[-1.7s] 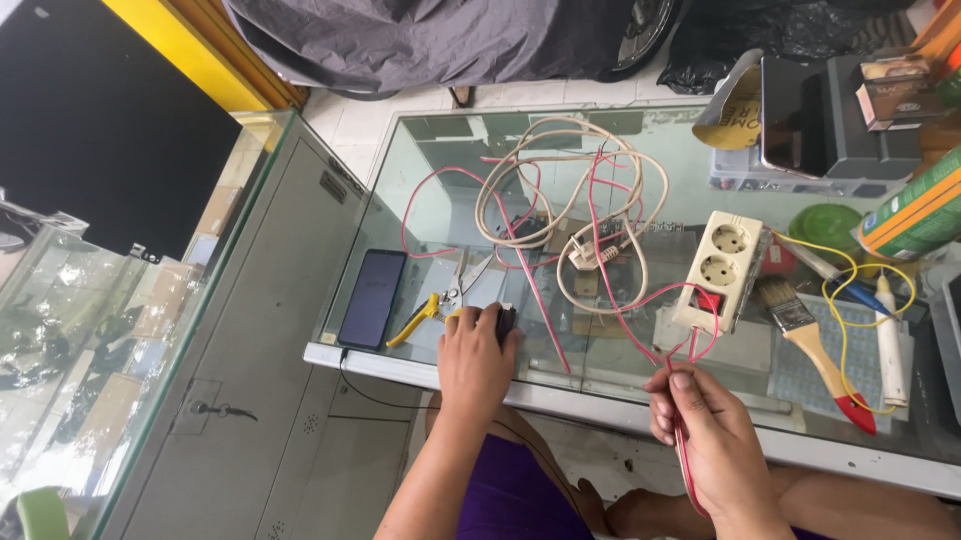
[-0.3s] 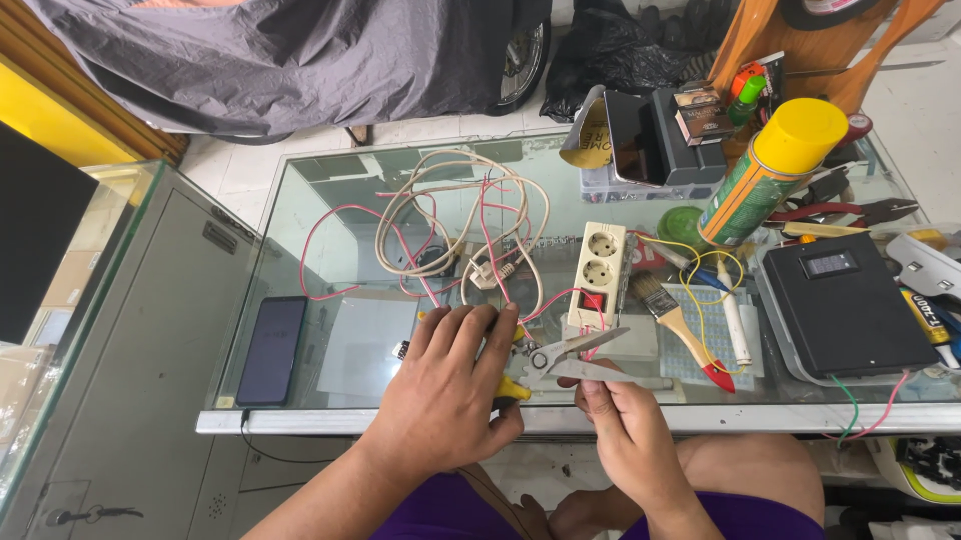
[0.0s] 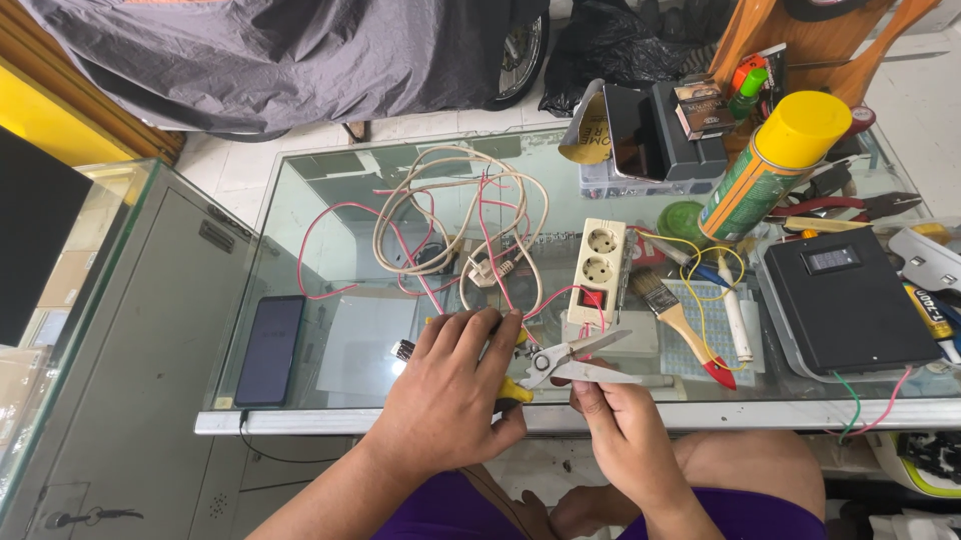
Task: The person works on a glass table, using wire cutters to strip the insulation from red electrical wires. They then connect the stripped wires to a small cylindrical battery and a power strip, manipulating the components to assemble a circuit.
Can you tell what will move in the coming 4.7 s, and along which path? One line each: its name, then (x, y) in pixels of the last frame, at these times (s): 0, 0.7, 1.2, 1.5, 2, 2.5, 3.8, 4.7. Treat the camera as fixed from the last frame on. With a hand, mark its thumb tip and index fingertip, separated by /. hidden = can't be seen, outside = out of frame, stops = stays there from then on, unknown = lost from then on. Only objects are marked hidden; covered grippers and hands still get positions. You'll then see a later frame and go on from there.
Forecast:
yellow-handled cutters: (529, 364) (525, 369) (479, 379) (371, 311) (355, 319) stops
red power strip lead wire: (583, 378) (584, 378) (579, 375) (598, 411) (623, 458) (687, 434) (598, 408) (623, 416)
loose red two-core wire: (503, 288) (503, 288) (503, 288) (503, 288) (503, 288) (503, 288) (457, 331) (472, 345)
left hand: (520, 408)/(518, 314) (507, 415)/(510, 342) (482, 412)/(497, 376) (372, 349)/(371, 323) (379, 329)/(330, 316) (451, 331)/(464, 312) (471, 360)/(476, 348) (520, 381)/(535, 395)
right hand: (578, 379)/(562, 396) (577, 382)/(592, 415) (567, 385)/(546, 391) (593, 377)/(572, 391) (688, 372)/(661, 365) (838, 427)/(810, 416) (580, 341)/(578, 344) (577, 368)/(581, 391)

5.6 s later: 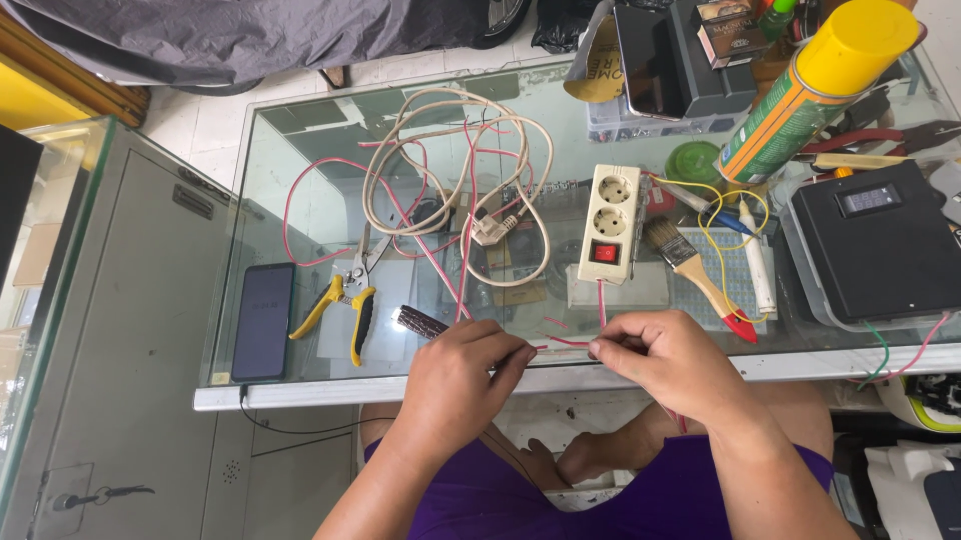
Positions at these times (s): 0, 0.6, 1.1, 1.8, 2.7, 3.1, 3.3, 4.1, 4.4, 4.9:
red power strip lead wire: (661, 402) (669, 406) (671, 405) (654, 383) (696, 326) stops
loose red two-core wire: (461, 307) (463, 304) (465, 301) (460, 294) (494, 373) (514, 363) (580, 354) (565, 374) (556, 357) (564, 369)
left hand: (529, 351)/(522, 356) (531, 346)/(524, 351) (524, 341)/(527, 341) (499, 332)/(507, 312) (583, 373)/(582, 368) (542, 378)/(554, 372) (444, 344)/(451, 326) (334, 336)/(324, 318) (346, 339)/(333, 322) (359, 315)/(324, 281)
right hand: (594, 347)/(591, 364) (592, 348)/(595, 370) (592, 347)/(586, 358) (633, 278)/(618, 265) (589, 373)/(575, 350) (619, 350)/(602, 347) (744, 365)/(718, 355) (548, 288)/(533, 288) (533, 288)/(520, 293) (530, 298)/(517, 320)

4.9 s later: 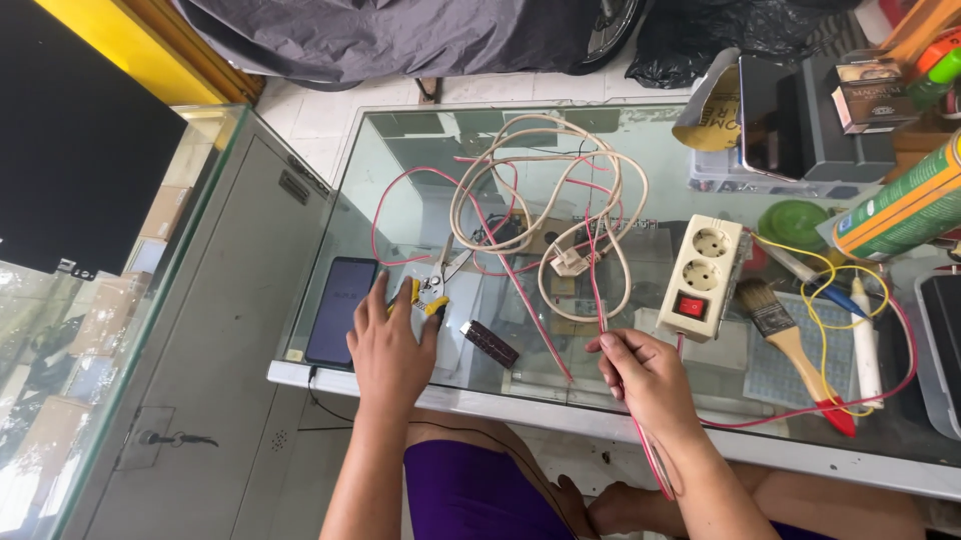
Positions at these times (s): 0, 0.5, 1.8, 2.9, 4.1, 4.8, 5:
dark patterned lighter: (490, 343) (484, 333) (533, 351) stops
loose red two-core wire: (634, 417) (631, 418) (608, 423) stops
left hand: (433, 319)/(407, 281) (507, 338)/(466, 356) (528, 339)/(534, 371) (529, 341)/(529, 372) (524, 333)/(539, 366) (528, 338)/(542, 372) (524, 340)/(537, 365)
right hand: (606, 337)/(588, 356) (594, 347)/(590, 355) (566, 375)/(589, 395) stops

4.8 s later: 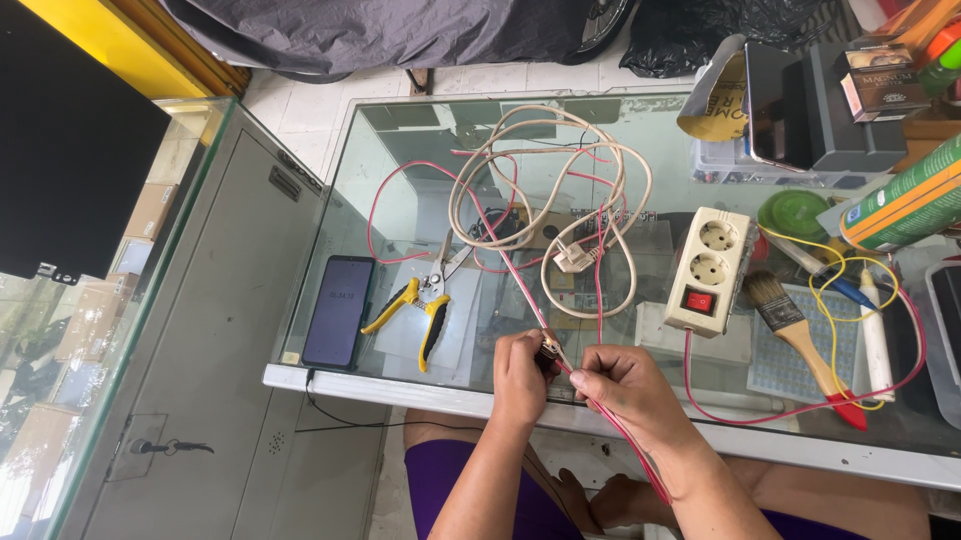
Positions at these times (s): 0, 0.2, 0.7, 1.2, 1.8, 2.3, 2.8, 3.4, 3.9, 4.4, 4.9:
yellow-handled cutters: (428, 287) (428, 287) (428, 287) (428, 287) (428, 287) (429, 292) (501, 338) (550, 358) (540, 364) (501, 356) (448, 308)
dark patterned lighter: (547, 357) (544, 357) (552, 364) (549, 360) (520, 335) (551, 355) stops
loose red two-core wire: (619, 428) (619, 427) (620, 429) (620, 428) (626, 419) (625, 427) (634, 438) (632, 448) (628, 453) (633, 449) (641, 436)
left hand: (533, 337)/(548, 372) (528, 339)/(542, 364) (539, 342)/(539, 373) (529, 340)/(555, 362) (522, 341)/(509, 318) (446, 335)/(395, 287) (490, 403)/(487, 326) (529, 419)/(530, 334) (520, 423)/(535, 349) (504, 405)/(511, 340) (450, 352)/(433, 298)
right hand: (572, 376)/(595, 395) (572, 378)/(593, 397) (573, 375)/(595, 393) (572, 373)/(593, 392) (603, 367)/(601, 384) (611, 378)/(600, 390) (605, 357)/(606, 375) (605, 362)/(594, 359) (601, 377)/(595, 388) (611, 382)/(612, 402) (635, 385)/(628, 391)

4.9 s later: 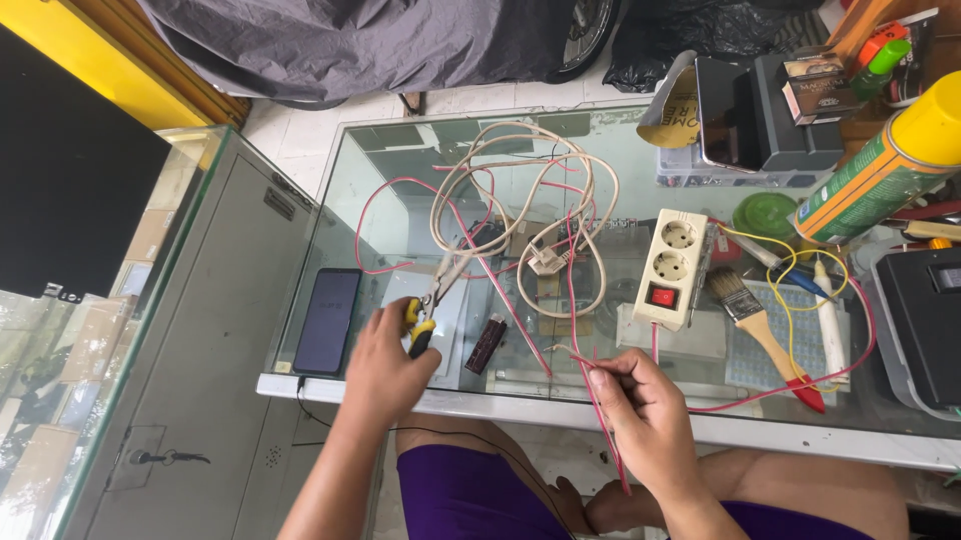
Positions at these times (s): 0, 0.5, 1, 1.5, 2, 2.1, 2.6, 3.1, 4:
yellow-handled cutters: (425, 312) (517, 372) (524, 372) (522, 375) (519, 376) (519, 375) (515, 375) (438, 336) (549, 386)
loose red two-core wire: (605, 424) (611, 430) (609, 436) (606, 437) (602, 434) (600, 433) (605, 435) (601, 419) (632, 424)
left hand: (428, 353)/(413, 305) (495, 434)/(509, 338) (499, 433)/(517, 342) (494, 434)/(520, 349) (495, 436)/(518, 362) (495, 436)/(519, 363) (491, 438)/(514, 364) (439, 402)/(440, 321) (520, 444)/(544, 355)
right hand: (598, 376)/(594, 383) (598, 378)/(581, 375) (588, 382)/(574, 373) (583, 387)/(575, 391) (577, 390)/(570, 398) (575, 389)/(573, 405) (577, 387)/(581, 412) (631, 390)/(622, 396) (623, 409)/(616, 429)

